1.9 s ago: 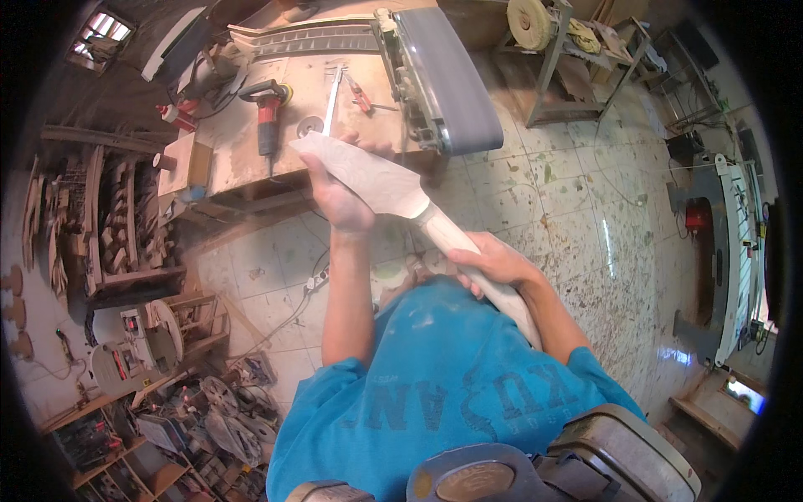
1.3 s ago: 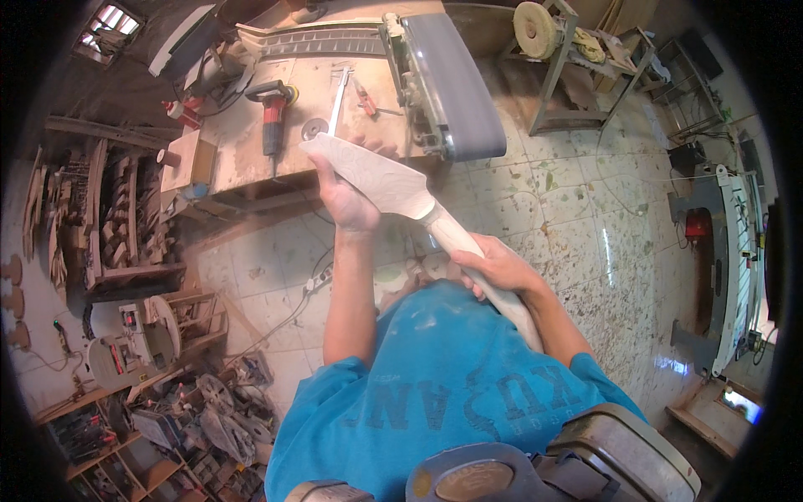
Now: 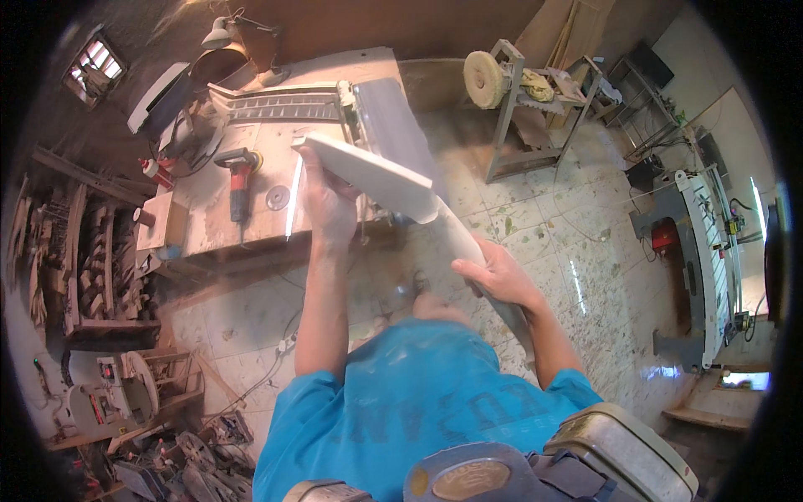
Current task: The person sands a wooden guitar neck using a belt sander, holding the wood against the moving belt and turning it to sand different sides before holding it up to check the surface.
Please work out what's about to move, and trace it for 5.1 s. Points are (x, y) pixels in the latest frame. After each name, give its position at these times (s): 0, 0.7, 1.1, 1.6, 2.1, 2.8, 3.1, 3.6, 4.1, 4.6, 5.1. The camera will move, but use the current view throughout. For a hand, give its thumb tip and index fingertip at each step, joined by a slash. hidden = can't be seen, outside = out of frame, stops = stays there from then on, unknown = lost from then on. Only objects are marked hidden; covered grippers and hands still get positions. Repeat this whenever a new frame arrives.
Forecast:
pale wooden guitar neck: (462, 245) (484, 197) (487, 193) (484, 196) (483, 189) (489, 173) (484, 153) (465, 128) (453, 123) stops
left hand: (301, 152)/(340, 141) (448, 159)/(434, 130) (454, 156)/(444, 133) (468, 153)/(454, 125) (481, 147)/(447, 102) (364, 68)/(361, 63) (420, 116)/(407, 92) (420, 119)/(400, 91) unknown
right hand: (457, 266)/(453, 241) (488, 214)/(471, 216) (495, 204)/(468, 210) (497, 206)/(460, 222) (502, 208)/(456, 228) (494, 195)/(489, 175) (501, 160)/(480, 138) (481, 128)/(459, 111) (470, 126)/(447, 107) (476, 119)/(454, 103) (463, 128)/(446, 104)

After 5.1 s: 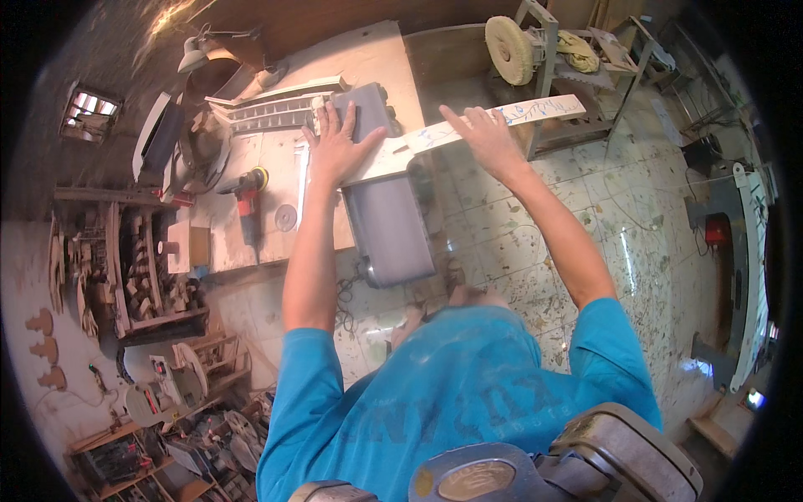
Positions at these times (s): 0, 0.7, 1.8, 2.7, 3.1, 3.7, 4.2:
pale wooden guitar neck: (452, 129) (462, 140) (473, 155) (483, 153) (466, 140) (466, 143) (481, 148)
right hand: (473, 133)/(446, 107) (482, 150)/(455, 121) (500, 168)/(467, 143) (515, 167)/(483, 142) (495, 152)/(457, 128) (496, 158)/(460, 131) (508, 164)/(473, 139)

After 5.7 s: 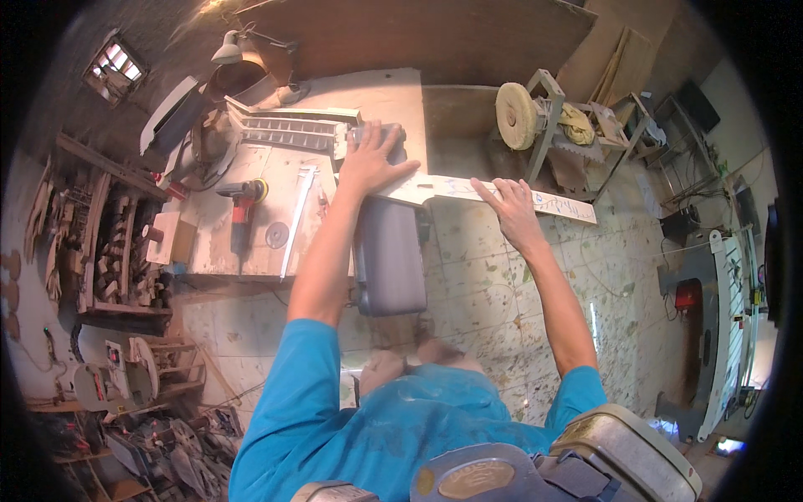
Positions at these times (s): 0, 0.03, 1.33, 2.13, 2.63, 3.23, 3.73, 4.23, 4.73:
pale wooden guitar neck: (479, 190) (480, 190) (426, 348) (378, 392) (373, 394) (390, 389) (437, 404) (447, 406) (445, 407)
right hand: (505, 206)/(475, 181) (504, 206)/(473, 181) (431, 371)/(436, 345) (387, 415)/(390, 396) (377, 413)/(380, 401) (372, 425)/(384, 400) (442, 448)/(474, 422) (413, 432)/(468, 411) (399, 424)/(459, 408)

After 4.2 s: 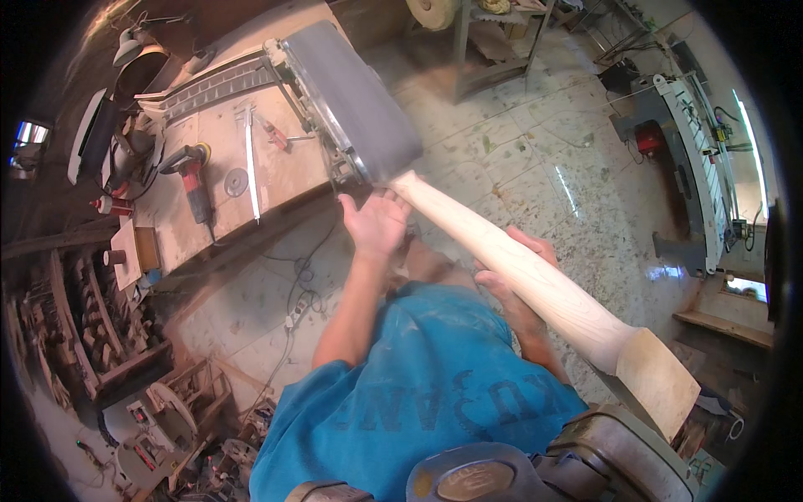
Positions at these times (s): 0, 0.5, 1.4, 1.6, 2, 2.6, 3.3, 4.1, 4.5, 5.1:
left hand: (340, 191)/(394, 168) (347, 181)/(393, 162) (350, 173)/(381, 154) (351, 173)/(383, 154) (343, 180)/(390, 161) stops
right hand: (477, 274)/(516, 232) (458, 271)/(510, 225) (446, 258)/(495, 216) (447, 256)/(496, 214) (448, 274)/(496, 228) (447, 265)/(494, 219) (447, 277)/(491, 228) (430, 258)/(474, 213) (426, 260)/(468, 215) (432, 262)/(478, 223)

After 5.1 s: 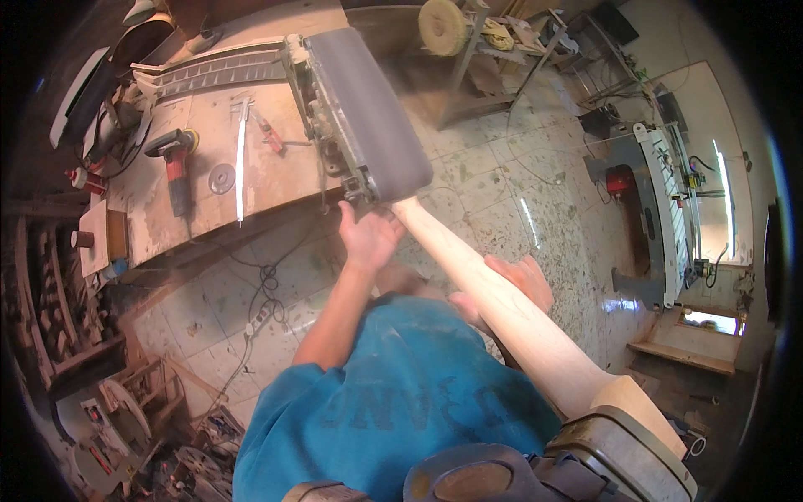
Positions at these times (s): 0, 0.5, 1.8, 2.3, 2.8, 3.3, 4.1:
pale wooden guitar neck: (477, 279) (479, 271) (481, 267) (483, 266) (482, 259) (427, 256) (491, 273)
left hand: (342, 197)/(392, 188) (341, 193)/(384, 185) (345, 192)/(382, 183) (343, 193)/(382, 183) (345, 193)/(382, 185) (324, 258)/(337, 243) (346, 200)/(390, 191)
right hand: (445, 293)/(491, 261) (444, 275)/(482, 246) (445, 263)/(479, 237) (447, 264)/(482, 234) (450, 264)/(476, 233) (507, 269)/(494, 240) (487, 303)/(525, 271)

